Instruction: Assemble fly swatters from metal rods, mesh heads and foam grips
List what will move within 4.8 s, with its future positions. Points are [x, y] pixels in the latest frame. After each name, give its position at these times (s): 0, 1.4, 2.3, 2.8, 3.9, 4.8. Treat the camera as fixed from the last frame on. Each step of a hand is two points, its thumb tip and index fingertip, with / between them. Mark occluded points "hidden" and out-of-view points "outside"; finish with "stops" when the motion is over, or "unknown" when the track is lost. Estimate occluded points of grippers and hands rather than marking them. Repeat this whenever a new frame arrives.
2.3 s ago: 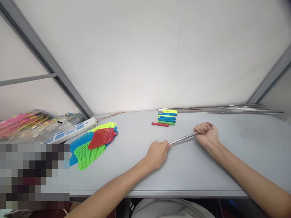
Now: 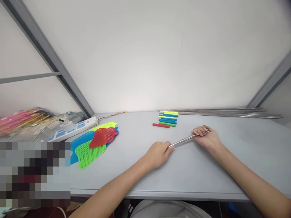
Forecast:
left hand: [173, 147]/[169, 152] [175, 150]/[172, 154] [174, 149]/[172, 154] [174, 148]/[172, 154] [176, 148]/[173, 153] [178, 150]/[175, 154]
right hand: [203, 127]/[207, 132] [208, 127]/[212, 131] [206, 130]/[209, 135] [202, 131]/[206, 136] [198, 132]/[202, 138] [205, 129]/[210, 133]

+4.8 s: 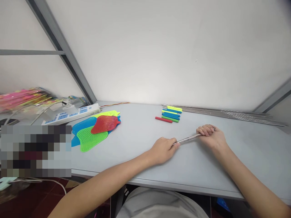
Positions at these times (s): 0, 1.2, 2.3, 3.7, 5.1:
telescopic metal rod: [191, 137] [190, 139] [187, 139] [175, 125] [175, 124]
left hand: [179, 144]/[176, 148] [176, 145]/[172, 149] [177, 145]/[172, 150] [158, 118]/[159, 123] [121, 121]/[104, 115]
right hand: [209, 128]/[213, 132] [207, 130]/[211, 135] [200, 129]/[205, 134] [189, 124]/[189, 132] [189, 124]/[189, 133]

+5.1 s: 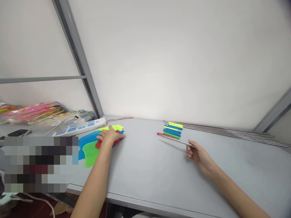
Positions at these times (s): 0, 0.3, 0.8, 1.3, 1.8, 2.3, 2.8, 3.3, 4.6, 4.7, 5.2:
telescopic metal rod: [177, 140] [177, 141] [178, 140] [178, 140] [178, 140] [178, 139] [177, 140] [177, 145] [181, 140] [181, 140] [184, 140]
red mesh swatter head: [110, 140] [110, 141] [114, 141] [120, 135] [140, 133] [142, 133] [143, 134] [145, 136] [148, 134] [148, 134] [150, 137]
left hand: [126, 135]/[110, 128] [123, 136]/[110, 131] [124, 134]/[112, 129] [123, 128]/[116, 121] [137, 124]/[139, 124] [139, 123]/[140, 126] [140, 124]/[142, 126] [144, 126]/[146, 128] [147, 129]/[149, 130] [148, 129]/[150, 131] [153, 135]/[156, 134]
right hand: [191, 142]/[191, 150] [191, 142]/[191, 150] [191, 141]/[191, 150] [191, 141]/[191, 150] [191, 141]/[191, 151] [192, 141]/[195, 151] [193, 141]/[195, 152] [194, 141]/[196, 152] [197, 139]/[201, 150] [197, 139]/[201, 150] [200, 138]/[204, 149]

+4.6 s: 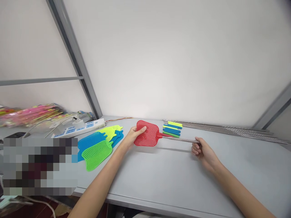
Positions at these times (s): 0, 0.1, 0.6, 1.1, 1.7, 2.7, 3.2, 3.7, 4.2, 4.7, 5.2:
telescopic metal rod: [181, 139] [181, 139] [184, 139] [185, 140] [187, 140] [188, 144] [190, 143] [190, 138] [178, 137] [168, 154] [165, 153]
red mesh swatter head: [147, 134] [147, 134] [149, 136] [151, 140] [153, 141] [154, 145] [156, 145] [158, 133] [149, 117] [140, 124] [141, 125]
left hand: [146, 128]/[148, 130] [147, 129]/[149, 130] [152, 135]/[155, 133] [154, 136]/[157, 134] [155, 137]/[159, 137] [158, 141]/[161, 141] [159, 141]/[162, 140] [150, 129]/[159, 132] [148, 129]/[152, 124] [147, 128]/[155, 125] [152, 131]/[160, 135]
right hand: [196, 138]/[200, 148] [197, 138]/[200, 148] [200, 137]/[203, 148] [201, 139]/[203, 149] [202, 139]/[207, 150] [204, 139]/[207, 151] [205, 137]/[208, 150] [203, 136]/[206, 146] [189, 140]/[187, 150] [176, 157]/[173, 167] [173, 160]/[173, 168]

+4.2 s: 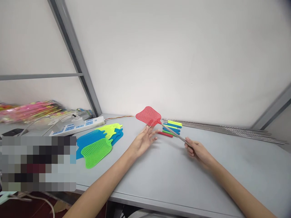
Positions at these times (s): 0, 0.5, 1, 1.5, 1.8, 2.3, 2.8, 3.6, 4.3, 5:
telescopic metal rod: [178, 136] [168, 152] [165, 152] [168, 153] [170, 153] [171, 153] [172, 151] stops
red mesh swatter head: [149, 116] [141, 122] [141, 124] [145, 127] [147, 125] [146, 128] [144, 127] [140, 131] [142, 130] [141, 128]
left hand: [148, 127]/[153, 123] [147, 126]/[155, 124] [153, 129]/[160, 134] [156, 131]/[162, 139] [159, 130]/[165, 139] [158, 133]/[164, 140] [163, 137]/[170, 145] [154, 134]/[167, 137] [156, 133]/[167, 140] [170, 142]/[174, 145]
right hand: [188, 139]/[187, 148] [176, 156]/[172, 165] [173, 158]/[173, 166] [175, 158]/[176, 166] [176, 157]/[179, 166] [176, 156]/[179, 165] [178, 155]/[180, 164] [178, 153]/[178, 163] [178, 152]/[178, 161] [178, 152]/[176, 159]

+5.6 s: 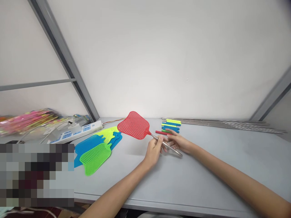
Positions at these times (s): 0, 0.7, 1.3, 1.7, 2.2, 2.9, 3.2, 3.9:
telescopic metal rod: [166, 145] [163, 144] [159, 140] [158, 135] [152, 135] [153, 136] stops
red mesh swatter head: [134, 125] [132, 124] [123, 127] [119, 135] [122, 148] [124, 148] stops
red foam grip: [164, 133] [166, 137] [170, 131] [175, 130] stops
left hand: [163, 137]/[169, 139] [159, 135]/[165, 137] [155, 133]/[161, 135] [158, 133]/[157, 131] [151, 134]/[151, 134] stops
right hand: [169, 135]/[166, 131] [168, 136]/[165, 139] [173, 133]/[172, 130] [176, 133]/[174, 128] [178, 133]/[175, 126] [180, 132]/[178, 128] [179, 132]/[177, 128] [179, 132]/[175, 130]

